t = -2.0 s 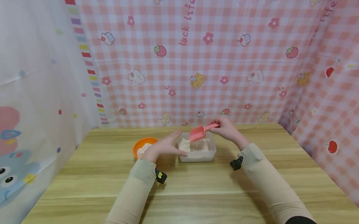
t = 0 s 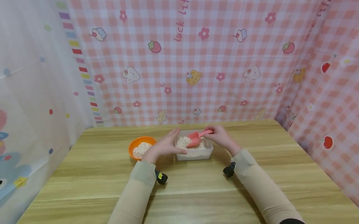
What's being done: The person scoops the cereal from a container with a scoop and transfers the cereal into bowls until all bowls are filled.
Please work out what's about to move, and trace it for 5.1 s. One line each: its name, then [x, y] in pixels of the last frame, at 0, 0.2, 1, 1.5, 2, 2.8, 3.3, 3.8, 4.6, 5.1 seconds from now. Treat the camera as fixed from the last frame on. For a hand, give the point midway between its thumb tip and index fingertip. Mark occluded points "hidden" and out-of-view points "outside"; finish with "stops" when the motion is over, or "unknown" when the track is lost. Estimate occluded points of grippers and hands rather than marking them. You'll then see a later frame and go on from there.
pink plastic scoop: [195, 139] [193, 139] [191, 139] [192, 138] [195, 132] [197, 130] [197, 130] [197, 130] [199, 127] [197, 125]
right hand: [201, 133] [199, 133] [198, 134] [201, 133] [205, 128] [207, 127] [207, 127] [207, 127] [208, 124] [206, 121]

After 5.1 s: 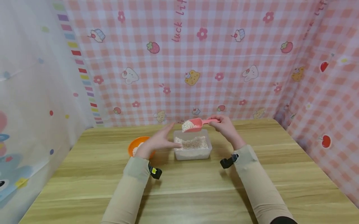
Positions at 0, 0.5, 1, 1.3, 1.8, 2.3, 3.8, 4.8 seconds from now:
pink plastic scoop: [196, 124] [186, 125] [177, 127] [170, 129] [161, 132] [155, 135] [151, 138] [158, 139]
right hand: [205, 121] [196, 121] [187, 124] [180, 124] [172, 127] [165, 129] [155, 132] [164, 134]

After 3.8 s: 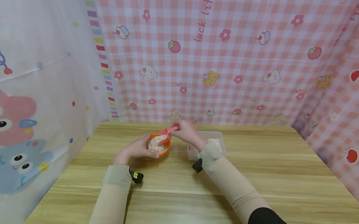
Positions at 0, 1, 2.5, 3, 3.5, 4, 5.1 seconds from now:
pink plastic scoop: [165, 136] [173, 138] [203, 131] [216, 133] [219, 133] [218, 133] [218, 142]
left hand: [156, 142] [156, 142] [180, 133] [192, 138] [195, 139] unknown
right hand: [170, 131] [178, 133] [213, 126] [225, 127] [227, 125] [222, 125] [222, 134]

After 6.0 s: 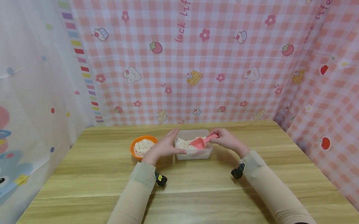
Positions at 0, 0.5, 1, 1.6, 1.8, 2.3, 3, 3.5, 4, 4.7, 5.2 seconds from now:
pink plastic scoop: [200, 142] [197, 142] [198, 142] [197, 139] [198, 135] [198, 133] [199, 133] [198, 133] [196, 127] [184, 127] [176, 129]
right hand: [207, 139] [202, 138] [205, 139] [206, 134] [206, 132] [207, 131] [208, 131] [207, 130] [205, 124] [194, 123] [185, 125]

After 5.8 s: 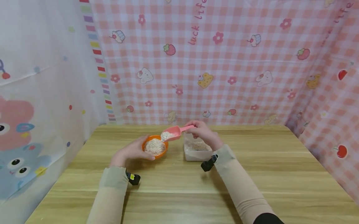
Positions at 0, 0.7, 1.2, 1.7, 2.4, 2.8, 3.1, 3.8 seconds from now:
pink plastic scoop: [174, 133] [163, 135] [158, 137] [155, 141] [158, 143] [164, 140] [167, 138] [168, 137]
right hand: [183, 129] [173, 130] [167, 132] [162, 136] [164, 137] [171, 134] [174, 132] [176, 132]

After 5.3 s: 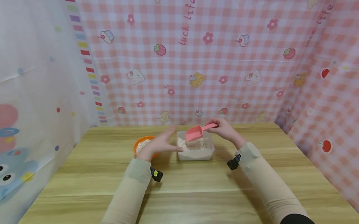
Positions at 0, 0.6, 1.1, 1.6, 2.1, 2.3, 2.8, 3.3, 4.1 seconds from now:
pink plastic scoop: [196, 133] [199, 139] [200, 140] [198, 142] [195, 141] [194, 141] stops
right hand: [204, 128] [207, 134] [208, 134] [205, 136] [201, 136] [200, 137] [198, 136] stops

